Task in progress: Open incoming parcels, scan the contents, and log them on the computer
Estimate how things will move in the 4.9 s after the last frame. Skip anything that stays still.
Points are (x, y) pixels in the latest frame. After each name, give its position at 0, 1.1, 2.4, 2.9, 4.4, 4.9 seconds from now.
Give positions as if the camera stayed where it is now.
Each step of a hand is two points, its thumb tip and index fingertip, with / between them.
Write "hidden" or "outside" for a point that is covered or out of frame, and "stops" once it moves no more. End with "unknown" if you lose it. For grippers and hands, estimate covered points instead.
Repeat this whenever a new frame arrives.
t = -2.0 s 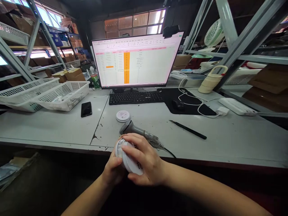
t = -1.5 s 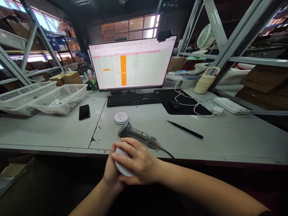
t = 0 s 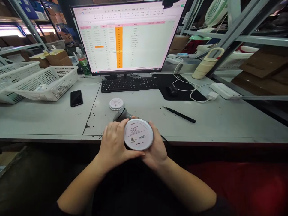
large white round tin base: (139, 134) (140, 140) (140, 160) (131, 153) (111, 138) (120, 143)
white tin lid with beauty logo: hidden hidden (148, 159) (141, 153) (109, 126) (126, 144)
left hand: (144, 152)/(129, 118) (140, 154)/(133, 125) (139, 179)/(138, 135) (141, 179)/(131, 133) (113, 144)/(96, 112) (128, 154)/(118, 130)
right hand: (150, 119)/(130, 117) (147, 123)/(128, 133) (154, 134)/(123, 140) (158, 148)/(123, 131) (122, 113)/(104, 112) (128, 125)/(111, 117)

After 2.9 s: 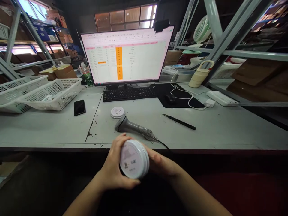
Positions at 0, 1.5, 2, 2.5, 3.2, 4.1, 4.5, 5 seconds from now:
large white round tin base: (132, 160) (113, 145) (122, 149) (114, 142) (119, 144) (116, 144) (117, 147) (117, 144)
white tin lid with beauty logo: (142, 159) (111, 133) (127, 149) (119, 142) (126, 144) (137, 150) (143, 138) (150, 120)
left hand: (143, 187)/(132, 140) (115, 150)/(99, 121) (129, 160)/(120, 137) (108, 147)/(110, 128) (113, 148)/(117, 124) (103, 133)/(124, 130) (103, 134)/(125, 129) (105, 135)/(119, 126)
right hand: (157, 153)/(124, 138) (122, 121)/(106, 120) (128, 131)/(113, 124) (118, 148)/(114, 125) (127, 155)/(115, 134) (143, 154)/(126, 156) (145, 148)/(136, 121) (144, 123)/(142, 117)

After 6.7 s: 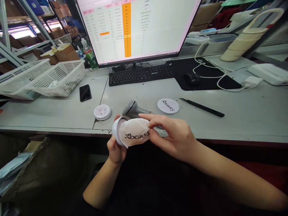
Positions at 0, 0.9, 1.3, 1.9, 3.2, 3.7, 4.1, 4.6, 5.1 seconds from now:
large white round tin base: (120, 132) (119, 132) (121, 133) (131, 136) (134, 134) (135, 145) (134, 139) (132, 136) (144, 141)
white tin lid with beauty logo: (168, 106) (168, 106) (168, 106) (168, 106) (171, 103) (141, 141) (141, 136) (138, 136) (150, 140)
white paper pouch with beauty logo: (135, 132) (138, 137) (140, 133) (131, 135) (134, 133) hidden hidden hidden hidden
left hand: (115, 134)/(119, 117) (109, 133)/(119, 116) (113, 133)/(121, 117) (119, 131)/(128, 118) (120, 127)/(131, 117) (123, 128)/(138, 128) (132, 141)/(135, 123) (140, 152)/(133, 121) (152, 163)/(138, 127)
right hand: (148, 128)/(144, 129) (151, 143)/(145, 146) (148, 132)/(141, 118) (138, 132)/(132, 119) (160, 112)/(162, 88) (141, 162)/(125, 124) (140, 159)/(130, 120) (151, 148)/(141, 114) (151, 137)/(137, 119)

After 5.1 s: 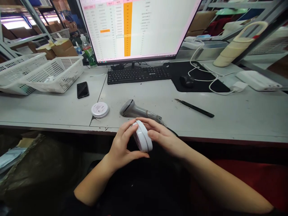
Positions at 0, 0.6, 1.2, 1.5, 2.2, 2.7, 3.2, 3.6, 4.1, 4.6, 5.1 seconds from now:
large white round tin base: (141, 137) (133, 133) (101, 110) (114, 107) (122, 100) (119, 102) (119, 101) (118, 101) stops
white tin lid with beauty logo: (146, 136) (124, 133) (101, 104) (114, 102) (122, 94) (120, 95) (119, 96) stops
black computer mouse: (187, 81) (187, 81) (187, 81) (188, 80) (190, 78) (192, 79) (192, 79) (191, 76) (194, 78) (190, 79) (191, 79)
left hand: (148, 158)/(135, 123) (120, 142)/(125, 113) (104, 113)/(95, 99) (112, 111)/(111, 98) (123, 100)/(121, 87) (120, 104)/(116, 89) (119, 105)/(116, 90) (119, 104)/(115, 89) stops
right hand: (147, 133)/(135, 116) (133, 147)/(125, 119) (105, 109)/(97, 93) (166, 75)/(169, 65) (184, 77)/(186, 74) (187, 77)/(188, 74) (186, 77)/(188, 75) (184, 75)/(184, 70) (170, 73)/(169, 70) (185, 76)/(185, 74) (186, 76)/(185, 75)

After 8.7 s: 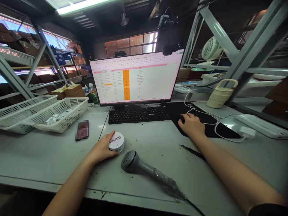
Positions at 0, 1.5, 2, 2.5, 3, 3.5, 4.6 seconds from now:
black computer mouse: (187, 121) (187, 124) (187, 124) (187, 124) (191, 127) (192, 125) (194, 126)

